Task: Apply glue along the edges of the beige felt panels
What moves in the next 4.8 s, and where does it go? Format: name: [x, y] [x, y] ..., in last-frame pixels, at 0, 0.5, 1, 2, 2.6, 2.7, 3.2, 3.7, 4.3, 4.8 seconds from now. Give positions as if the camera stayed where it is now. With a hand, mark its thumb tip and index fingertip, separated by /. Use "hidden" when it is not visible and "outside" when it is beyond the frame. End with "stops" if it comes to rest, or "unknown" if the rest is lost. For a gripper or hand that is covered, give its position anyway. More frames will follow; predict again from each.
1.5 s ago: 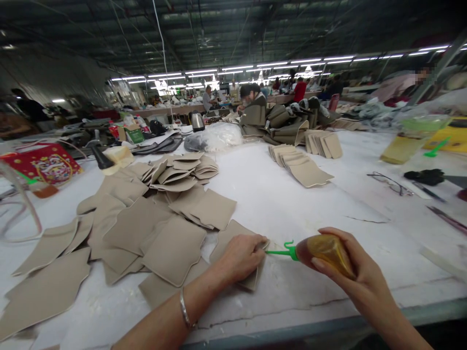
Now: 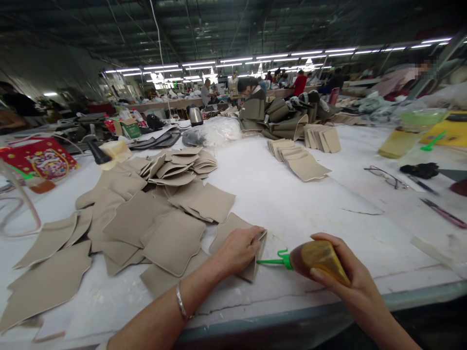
glue bottle with green nozzle: [315, 262] [316, 247] [317, 250] [320, 241] [318, 254] [318, 248] [319, 248] [316, 255] [317, 265] [319, 268]
right hand: [311, 267]/[313, 242] [312, 249]/[318, 228] [310, 247]/[317, 226] [316, 244]/[325, 225] [312, 252]/[315, 232] [314, 250]/[317, 229] [314, 247]/[321, 229] [313, 256]/[316, 236] [311, 266]/[315, 244] [316, 269]/[320, 246]

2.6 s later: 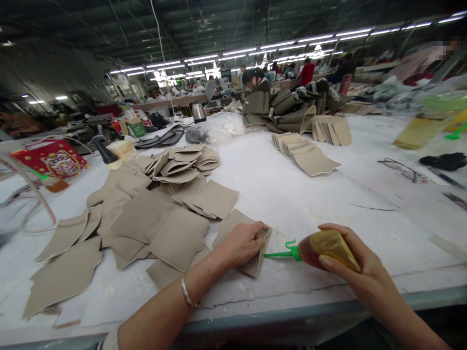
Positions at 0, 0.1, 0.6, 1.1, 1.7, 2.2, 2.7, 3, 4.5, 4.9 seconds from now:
glue bottle with green nozzle: [324, 252] [324, 246] [326, 246] [323, 253] [323, 263] [326, 266] [353, 259] [411, 251] hidden hidden
beige felt panel: [242, 242] [241, 242] [241, 243] [241, 242] [241, 243] [241, 242] [241, 243] [245, 244] [330, 173] [330, 173]
left hand: [260, 238]/[271, 230] [259, 238]/[271, 230] [260, 238]/[271, 229] [259, 238]/[270, 229] [259, 237]/[270, 228] [259, 237]/[270, 228] [260, 237]/[269, 228] [240, 226]/[239, 214] [325, 198]/[323, 195] [243, 212]/[232, 196]
right hand: [318, 250]/[321, 229] [320, 247]/[323, 226] [321, 244]/[328, 225] [319, 253]/[322, 233] [317, 264]/[321, 241] [322, 267]/[327, 244] [359, 249]/[344, 237] [428, 243]/[399, 229] unknown

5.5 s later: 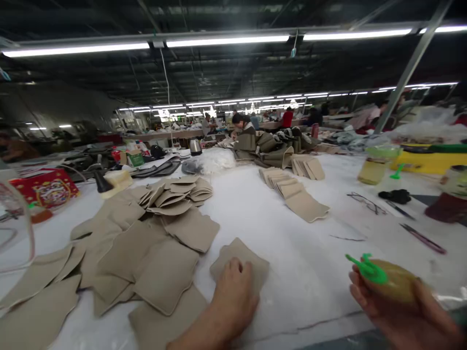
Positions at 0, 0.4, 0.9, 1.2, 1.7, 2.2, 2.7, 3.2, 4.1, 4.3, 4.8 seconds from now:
glue bottle with green nozzle: hidden [357, 289] [350, 289] [346, 284] [314, 274] [306, 269] [305, 262] [306, 270] [307, 299] [307, 292] [308, 300]
beige felt panel: [239, 266] [238, 269] [238, 268] [235, 266] [234, 270] [234, 270] [234, 269] [234, 270] [235, 276] stops
left hand: [252, 299]/[252, 276] [247, 298]/[248, 285] [253, 300]/[252, 283] [247, 282]/[252, 274] [249, 273]/[261, 262] [251, 274]/[258, 262] [253, 274]/[260, 267] [253, 278]/[261, 262] stops

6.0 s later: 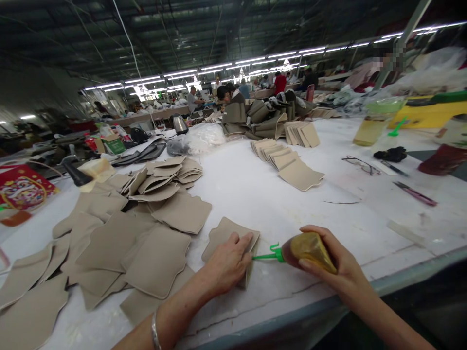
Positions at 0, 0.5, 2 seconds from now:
glue bottle with green nozzle: [306, 252] [307, 237] [371, 244]
left hand: [249, 252]/[255, 236] [248, 251]/[255, 236] [226, 233]/[223, 221]
right hand: [300, 255]/[303, 232] [301, 241]/[307, 220] [383, 232]/[359, 227]

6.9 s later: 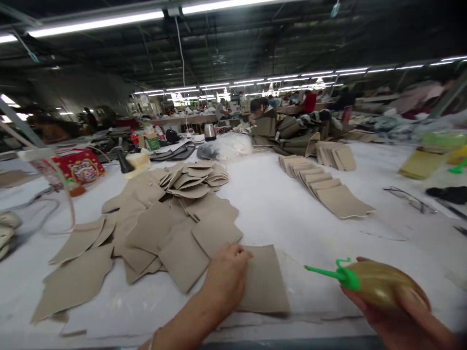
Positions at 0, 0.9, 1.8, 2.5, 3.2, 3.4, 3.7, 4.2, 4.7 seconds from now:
glue bottle with green nozzle: [379, 284] [373, 284] [365, 289] [334, 284] [336, 294] [334, 291] [333, 282] [331, 267] [328, 270]
beige felt panel: [257, 279] [244, 270] [243, 269] [246, 271] [247, 274] stops
left hand: [243, 269]/[254, 263] [271, 291]/[267, 270] [267, 283]/[268, 274] [255, 267]/[261, 277] [254, 267]/[270, 270] [256, 267]/[271, 268] [257, 269]/[269, 273] [260, 272]/[269, 277] [263, 274]/[266, 278]
right hand: [394, 282]/[373, 267] [374, 281]/[368, 260] [364, 287]/[360, 263] [329, 285]/[335, 263] [330, 295]/[336, 271] [328, 292]/[334, 267] [329, 283]/[334, 260] [322, 270]/[330, 248] [318, 271]/[324, 248]

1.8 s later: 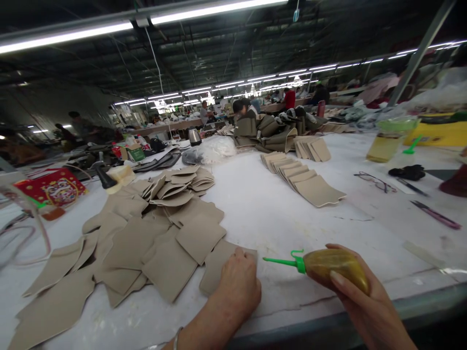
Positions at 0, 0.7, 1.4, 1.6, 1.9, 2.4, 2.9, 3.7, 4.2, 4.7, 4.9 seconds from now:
glue bottle with green nozzle: [333, 269] [307, 269] [309, 278] [307, 275] [306, 268] [303, 254] [301, 257] [300, 272] [301, 271] [303, 287] [303, 278]
left hand: [250, 278]/[252, 269] [238, 264]/[245, 273] [237, 264]/[253, 265] [239, 264]/[254, 263] [240, 266]/[253, 268] [243, 269]/[251, 272] [245, 270]/[248, 274] [247, 270]/[255, 265] [247, 267]/[254, 254] [248, 270]/[254, 254] [249, 270]/[253, 253]
right hand: [330, 267]/[330, 246] [302, 271]/[309, 249] [303, 280]/[309, 257] [300, 277]/[307, 254] [301, 269]/[306, 247] [296, 257]/[303, 236] [292, 259]/[298, 236] [291, 271]/[292, 250] [295, 276]/[296, 254] [297, 293]/[293, 261] [297, 289]/[296, 259]

